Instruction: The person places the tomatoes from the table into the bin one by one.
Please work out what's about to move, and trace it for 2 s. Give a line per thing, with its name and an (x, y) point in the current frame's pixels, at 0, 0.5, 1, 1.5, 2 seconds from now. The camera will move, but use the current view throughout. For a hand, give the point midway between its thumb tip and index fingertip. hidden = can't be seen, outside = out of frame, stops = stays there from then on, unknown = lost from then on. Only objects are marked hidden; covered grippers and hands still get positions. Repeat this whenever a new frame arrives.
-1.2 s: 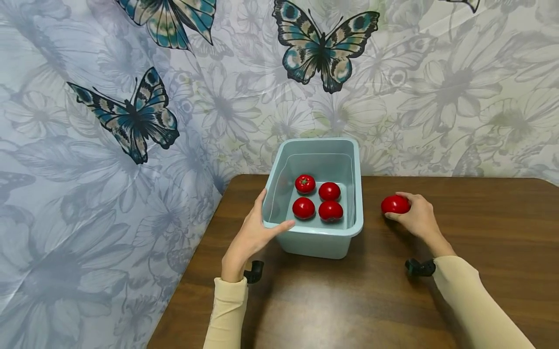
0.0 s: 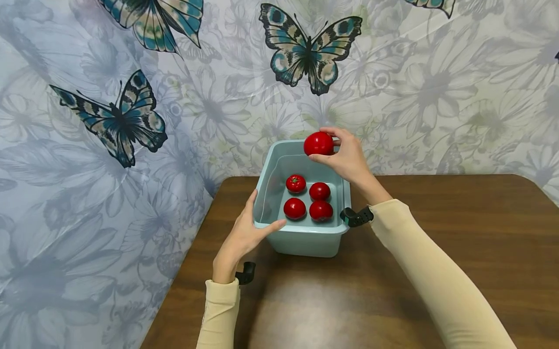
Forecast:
red tomato: (319, 145) (315, 145) (319, 145) (303, 192) (303, 192)

